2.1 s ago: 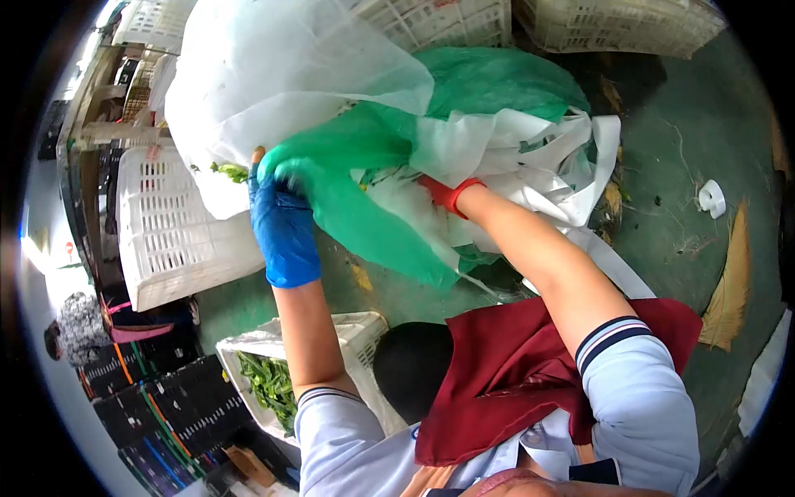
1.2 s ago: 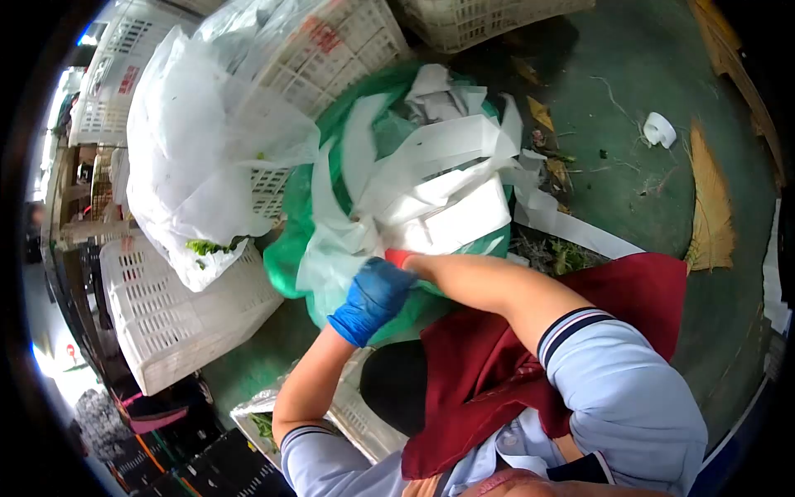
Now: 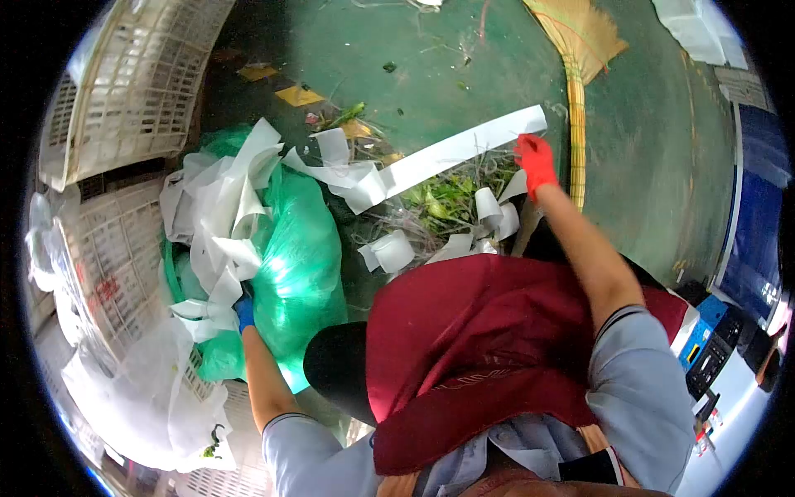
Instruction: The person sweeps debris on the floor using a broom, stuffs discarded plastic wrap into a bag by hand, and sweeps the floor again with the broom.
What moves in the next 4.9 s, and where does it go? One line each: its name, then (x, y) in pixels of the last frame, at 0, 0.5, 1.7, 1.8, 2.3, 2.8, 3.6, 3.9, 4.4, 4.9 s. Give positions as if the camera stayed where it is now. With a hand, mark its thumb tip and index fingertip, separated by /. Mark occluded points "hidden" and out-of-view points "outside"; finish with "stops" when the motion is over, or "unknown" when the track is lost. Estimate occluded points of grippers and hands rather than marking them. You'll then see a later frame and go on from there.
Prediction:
green plastic bag: (267, 255) hidden (269, 262) (269, 262) (273, 273) stops
long white paper strip: (447, 152) (447, 152) (447, 152) (447, 152) (447, 152) (347, 149) hidden hidden hidden hidden
small curled white paper piece: (429, 2) (429, 2) (429, 2) (429, 2) outside hidden hidden hidden hidden hidden
bunch of white paper scraps and stems: (453, 217) (447, 203) (448, 135) (448, 135) (448, 135) (422, 143) (404, 151) (394, 158) (253, 154) (274, 365)
right hand: (520, 141)/(519, 137) (468, 183)/(476, 180) (534, 108)/(541, 109) (503, 110)/(511, 104) outside (372, 135)/(360, 118) (395, 132)/(417, 120) (394, 138)/(389, 147) (240, 124)/(243, 135) (281, 351)/(263, 354)

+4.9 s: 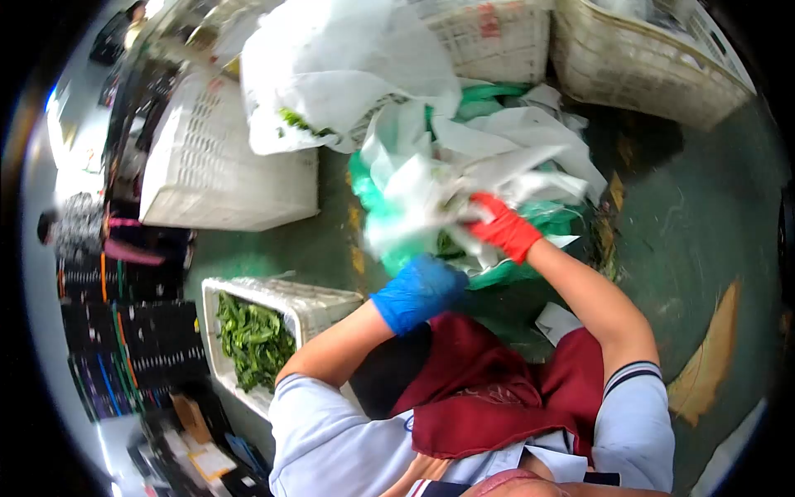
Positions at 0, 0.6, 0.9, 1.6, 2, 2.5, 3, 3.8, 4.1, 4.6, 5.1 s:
green plastic bag: (466, 186) (469, 207) (467, 202) (453, 202) (465, 205) (464, 213) (470, 212) (468, 197) (464, 199) (463, 203) (477, 210)
bunch of white paper scraps and stems: (429, 209) (447, 206) (481, 185) (490, 202) (490, 202) (490, 202) (490, 202) hidden hidden hidden hidden
short white paper strip: (558, 323) (558, 323) (558, 323) (558, 323) (558, 323) (557, 329) (587, 266) (599, 269) (584, 162) (505, 221) (506, 229)
left hand: (455, 292)/(453, 289) (458, 259)/(454, 246) (456, 237)/(455, 228) (448, 218)/(441, 209) (472, 224)/(466, 218) (470, 228)/(468, 221) (471, 232)/(471, 224) (468, 246)/(471, 234) (483, 290)/(482, 278) (466, 267)/(469, 262) (452, 231)/(447, 232)
right hand: (469, 221)/(461, 201) (425, 246)/(413, 233) (481, 235)/(464, 201) (615, 217)/(607, 225) (566, 281)/(579, 244) (575, 336)/(576, 332) (611, 249)/(601, 227) (615, 257)/(609, 251) (608, 168)/(607, 146) (444, 253)/(439, 240) (642, 256)/(634, 253)

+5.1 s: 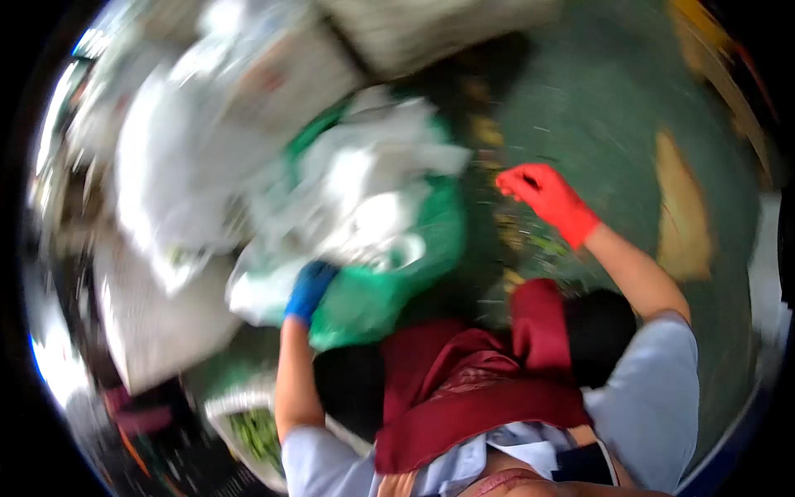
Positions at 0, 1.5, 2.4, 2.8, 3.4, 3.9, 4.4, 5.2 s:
straw broom: (682, 221) (573, 142) (663, 291) (741, 348) (748, 273) (709, 464) hidden hidden
left hand: (333, 271)/(333, 273) (340, 263)/(337, 265) (303, 438)/(295, 425) (268, 451)/(279, 447) (255, 464)/(268, 457) outside outside outside
right hand: (509, 184)/(502, 185) (640, 272)/(640, 252) (683, 449)/(683, 432) (681, 451)/(675, 435) (653, 453)/(672, 388) unknown

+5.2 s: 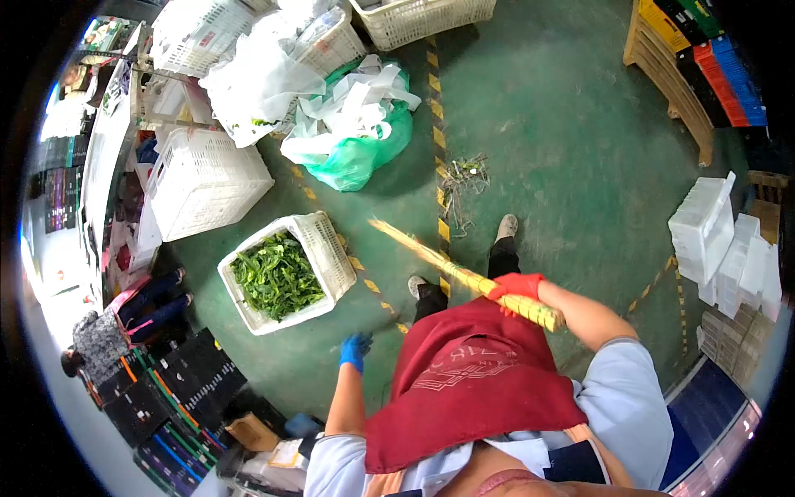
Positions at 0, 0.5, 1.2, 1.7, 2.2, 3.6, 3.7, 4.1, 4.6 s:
straw broom: (441, 263) (506, 153) (502, 145) (480, 120) (521, 131) (510, 172) (512, 170) (513, 171) (413, 85)
clump of leaf and stem debris: (463, 181) (463, 181) (463, 181) (463, 181) hidden (465, 168) (466, 167) (460, 160) (360, 92)
left hand: (359, 332)/(362, 331) (448, 253)/(449, 251) (419, 211)/(422, 213) (363, 247)/(365, 248) (408, 209)/(413, 212) (472, 171)/(468, 172) (471, 173)/(469, 173) (466, 163)/(462, 159) (355, 91)/(347, 87)
right hand: (492, 296)/(492, 297) (565, 185)/(559, 194) (565, 197)/(559, 216) (515, 166)/(491, 172) (590, 227)/(565, 234) (584, 207)/(587, 200) (582, 213)/(586, 207) (589, 244)/(593, 236) (508, 180)/(518, 175)

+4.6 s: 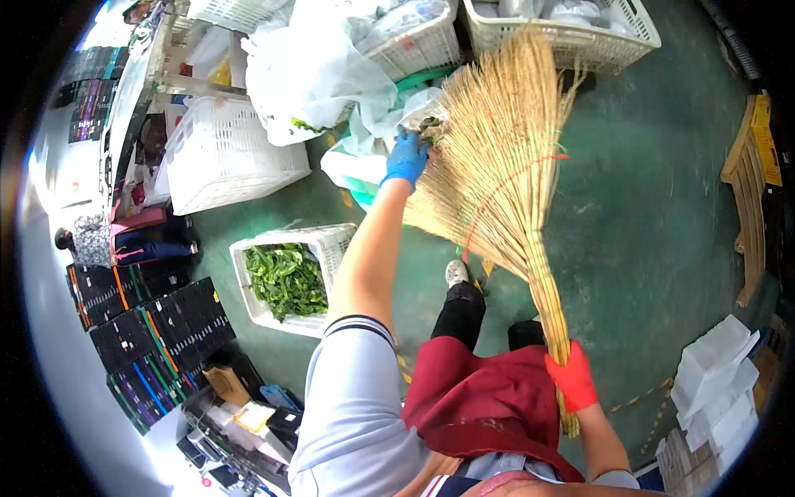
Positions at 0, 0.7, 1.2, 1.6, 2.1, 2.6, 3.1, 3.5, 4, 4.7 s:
straw broom: (499, 174) (512, 201) (601, 245) (574, 291) (562, 277) (604, 254) (579, 286) (541, 249) (567, 316) (574, 310)
clump of leaf and stem debris: (430, 129) (398, 135) stops
left hand: (423, 145)/(415, 133) (385, 201)/(378, 187) (448, 293)/(445, 286) (438, 305)/(438, 304) (465, 326)/(465, 324) (470, 323)/(469, 318) (457, 316)/(456, 315) (457, 312)/(457, 310) (453, 299)/(452, 298) (516, 284)/(514, 277)
right hand: (549, 357)/(563, 349) (546, 364)/(558, 357) (578, 336)/(577, 339) (558, 387)/(560, 389) (575, 372)/(581, 368) (582, 334)/(581, 336) (564, 390)/(568, 390) (547, 338)/(554, 335) (558, 427)/(564, 425) (601, 397)/(607, 392)

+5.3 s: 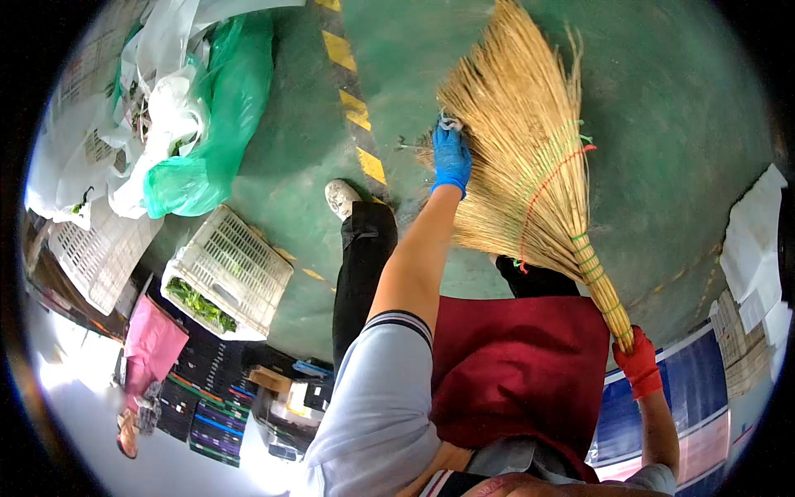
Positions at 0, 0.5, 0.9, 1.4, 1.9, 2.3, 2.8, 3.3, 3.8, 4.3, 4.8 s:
straw broom: (532, 174) (558, 185) (505, 150) (85, 203) (55, 255) (45, 270) (101, 280) (157, 379) outside outside outside
small clump of dust and string: (447, 124) (473, 150) (343, 137) (53, 209) hidden hidden hidden hidden hidden hidden hidden
left hand: (459, 137)/(452, 118) (485, 160)/(484, 149) (360, 148)/(352, 121) (63, 234)/(55, 222) (54, 210)/(57, 193) unknown
right hand: (617, 345)/(627, 332) (609, 401)/(624, 385) (588, 466)/(613, 448) outside/(377, 489) outside outside outside outside outside outside outside

